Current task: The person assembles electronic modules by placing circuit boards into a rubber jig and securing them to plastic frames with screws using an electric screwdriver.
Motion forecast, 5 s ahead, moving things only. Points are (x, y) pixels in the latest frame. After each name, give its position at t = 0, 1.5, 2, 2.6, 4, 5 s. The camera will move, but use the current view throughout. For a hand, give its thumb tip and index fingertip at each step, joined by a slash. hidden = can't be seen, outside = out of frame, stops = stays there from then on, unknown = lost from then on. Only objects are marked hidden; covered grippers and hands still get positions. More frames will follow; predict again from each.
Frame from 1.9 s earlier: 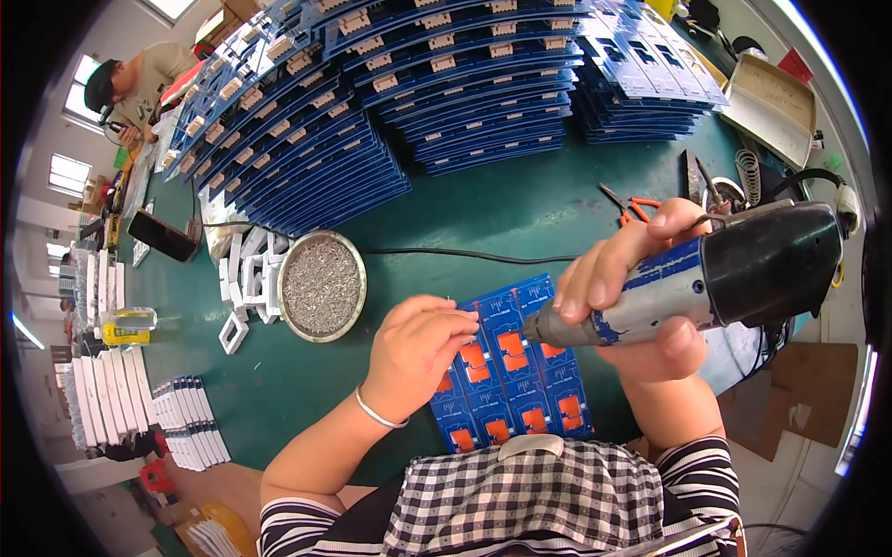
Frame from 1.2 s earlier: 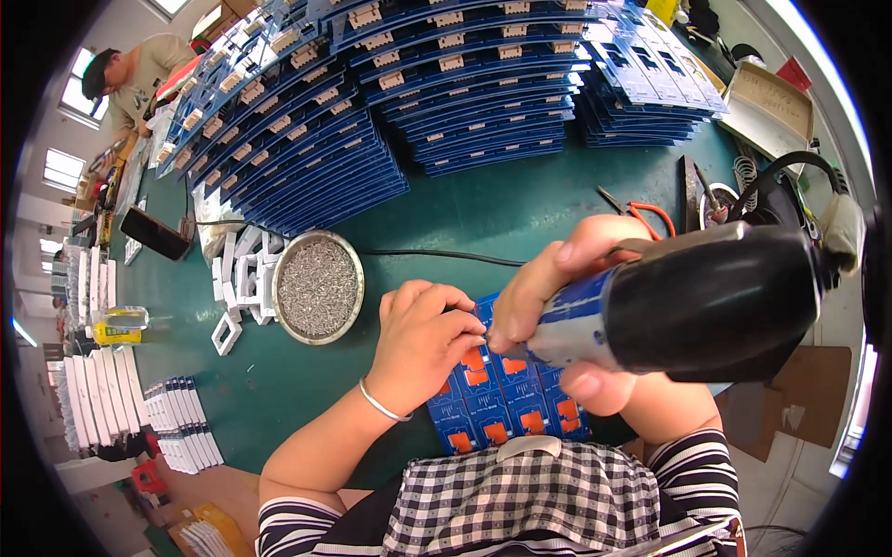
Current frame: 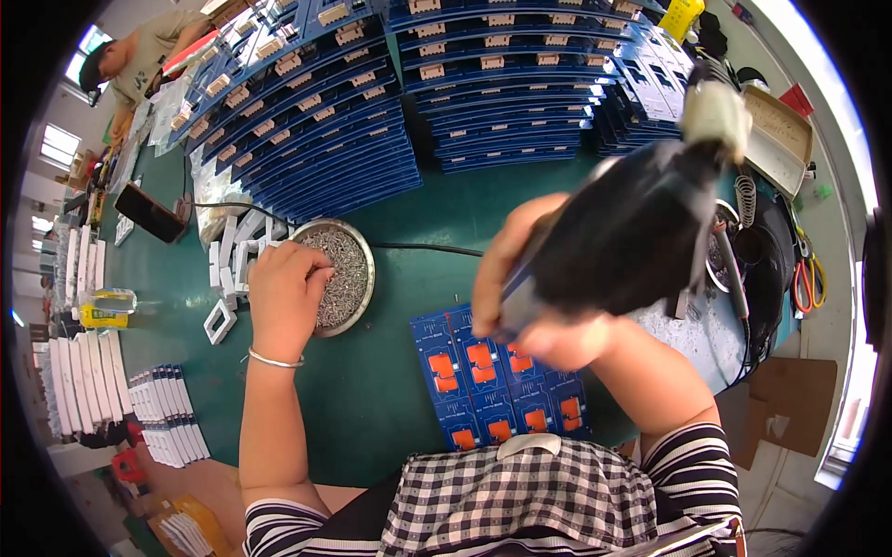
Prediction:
electric screwdriver: (606, 244) (676, 306) (665, 305) (629, 314) (743, 260) (706, 296)
left hand: (325, 271)/(322, 266) (484, 342)/(486, 325) (479, 341)/(489, 322) (477, 344)/(489, 330) (487, 333)/(493, 323) (507, 327)/(516, 315)
right hand: (514, 349)/(486, 245) (566, 383)/(588, 254) (559, 387)/(572, 244) (503, 399)/(517, 258) (761, 294)/(726, 183) (580, 340)/(576, 201)

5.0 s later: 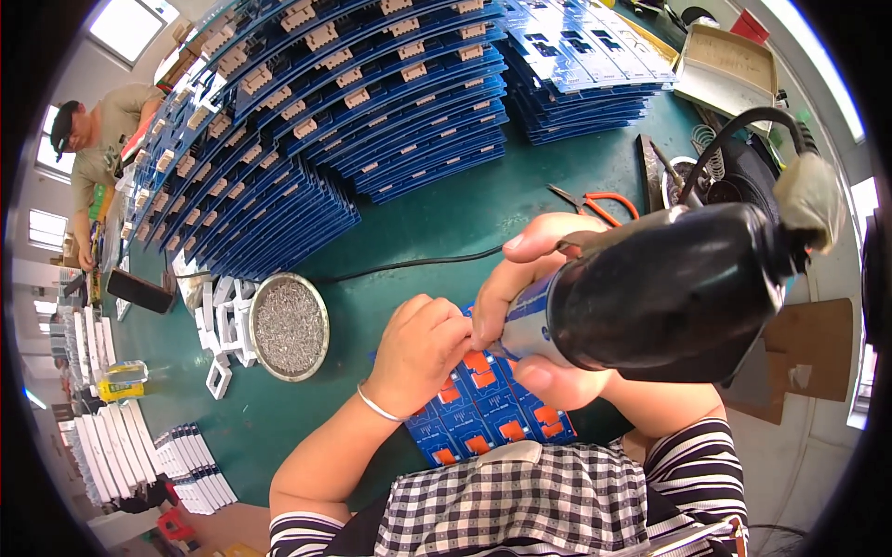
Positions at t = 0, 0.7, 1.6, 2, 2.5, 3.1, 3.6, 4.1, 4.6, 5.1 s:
electric screwdriver: (641, 297) (511, 336) (705, 266) (699, 276) (678, 294) (619, 320) (508, 310) (678, 225) (697, 248) (700, 246)
left hand: (469, 343)/(472, 330) (415, 343)/(422, 320) (367, 329)/(371, 318) (477, 339)/(479, 329) (480, 336)/(481, 324) (474, 334)/(481, 321) (318, 308)/(317, 295) (276, 320)/(273, 317) (488, 323)/(493, 310) (492, 323)/(498, 313)
right hand: (474, 375)/(463, 220) (429, 393)/(397, 298) (658, 350)/(616, 194) (638, 346)/(610, 199) (540, 380)/(540, 234) (497, 417)/(471, 247) (454, 388)/(423, 291) (680, 260)/(626, 178) (674, 292)/(643, 198) (663, 294)/(637, 196)

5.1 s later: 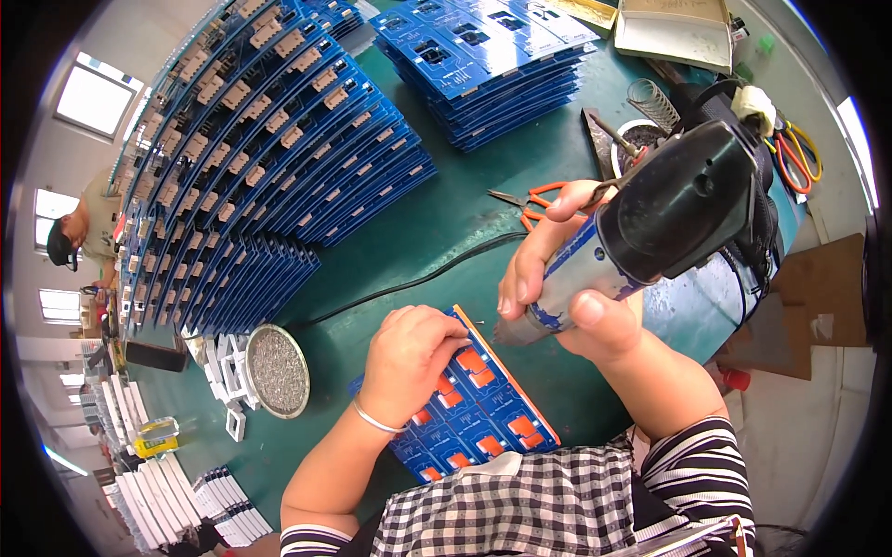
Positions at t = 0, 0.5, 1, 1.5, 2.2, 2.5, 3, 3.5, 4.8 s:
electric screwdriver: (634, 234) (708, 241) (713, 230) (675, 234) (656, 275) (611, 292) (599, 285) (498, 389) (411, 468)
left hand: (457, 341)/(459, 331) (487, 310)/(483, 311) (480, 304)/(478, 295) (455, 350)/(458, 342) (469, 342)/(467, 330) (473, 339)/(469, 329) (470, 338)/(464, 327) (439, 354)/(443, 335) (396, 445)/(390, 438)
right hand: (579, 307)/(552, 189) (634, 288)/(632, 159) (676, 268)/(651, 147) (615, 285)/(603, 167) (554, 347)/(559, 188) (478, 377)/(480, 239) (462, 377)/(448, 247) (419, 450)/(373, 328) (414, 512)/(387, 382)

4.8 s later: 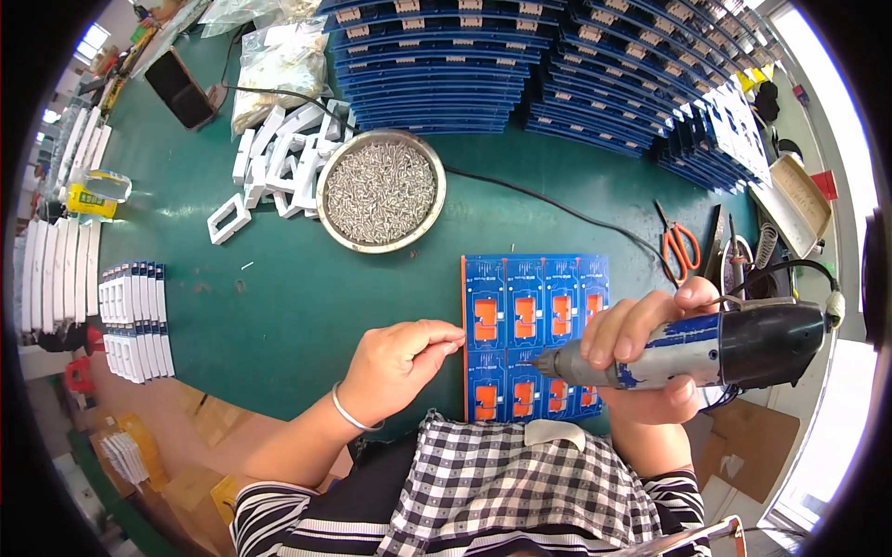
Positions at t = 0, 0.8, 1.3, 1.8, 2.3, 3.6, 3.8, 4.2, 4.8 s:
electric screwdriver: (697, 350) (672, 362) (635, 383) (586, 398) (705, 331) (707, 347) (707, 348) (710, 360) (702, 384)
left hand: (453, 348)/(457, 338) (466, 354)/(459, 347) (472, 352)/(467, 342) (398, 200)/(397, 190) (382, 177)/(376, 170) (482, 350)/(486, 338) (483, 351)/(488, 343) (485, 348)/(488, 338) (487, 348)/(491, 336)
right hand: (691, 390)/(683, 278) (593, 422)/(620, 276) (542, 441)/(575, 302) (443, 419)/(469, 303) (698, 379)/(695, 259) (664, 393)/(679, 289) (656, 393)/(677, 285) (641, 415)/(660, 302) (584, 421)/(632, 311)

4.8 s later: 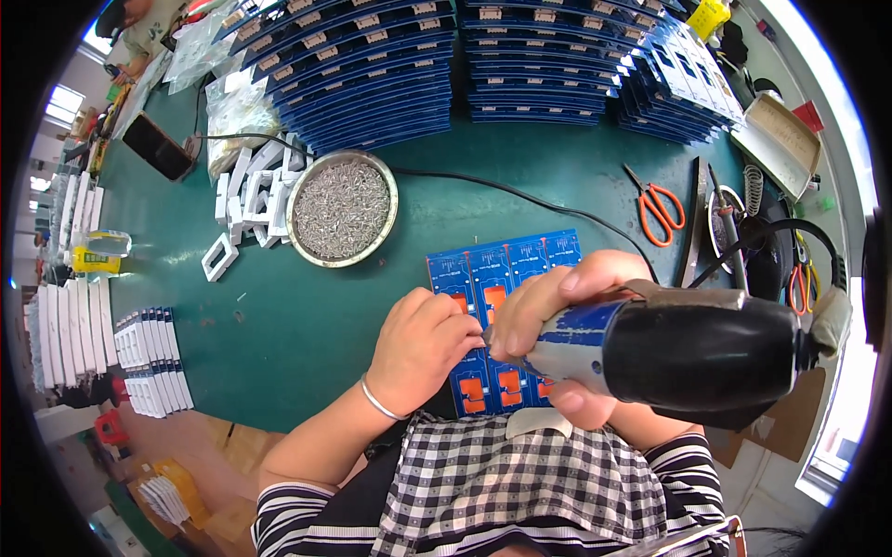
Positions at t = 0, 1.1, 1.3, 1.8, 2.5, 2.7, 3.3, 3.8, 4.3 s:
electric screwdriver: (669, 354) (616, 281) (692, 290) (698, 315) (655, 333) (638, 343) (612, 259) (725, 304) (719, 320)
left hand: (470, 341)/(470, 329) (352, 205)/(348, 197) (341, 203)/(333, 201) (475, 344)/(475, 337) (475, 339)/(475, 329) (468, 336)/(470, 327) (351, 201)/(350, 196) (499, 339)/(497, 329) (505, 332)/(504, 322)
right hand: (537, 406)/(569, 283) (511, 378)/(496, 256) (677, 336)/(653, 231) (665, 369)/(664, 257) (527, 390)/(546, 277) (513, 398)/(526, 291) (526, 366)/(499, 240) (715, 338)/(696, 241) (661, 379)/(670, 257)

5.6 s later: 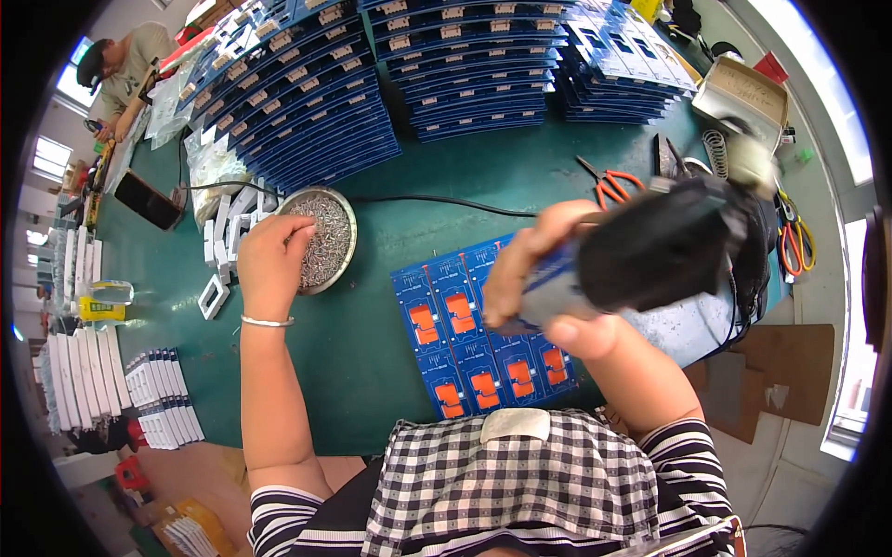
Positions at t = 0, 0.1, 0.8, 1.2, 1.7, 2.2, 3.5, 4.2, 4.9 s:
electric screwdriver: (627, 258) (669, 272) (687, 283) (684, 294) (678, 285) (685, 297) (562, 345) (665, 317) (704, 375)
round metal bowl of screws: (321, 240) (321, 240) (321, 240) (321, 240) (321, 240) (321, 240) (321, 240) (306, 251) (328, 299)
left hand: (309, 229)/(304, 225) (331, 242)/(327, 239) (477, 335)/(478, 326) (478, 334)/(480, 328) (475, 337)/(478, 329) (480, 330)/(485, 321) (451, 328)/(458, 307) (323, 300)/(322, 293) (320, 296)/(318, 283)
right hand: (552, 336)/(535, 232) (635, 334)/(611, 220) (641, 335)/(638, 226) (608, 361)/(611, 249) (614, 338)/(623, 233) (598, 358)/(613, 243) (462, 406)/(449, 289) (656, 364)/(649, 244) (684, 420)/(699, 297)

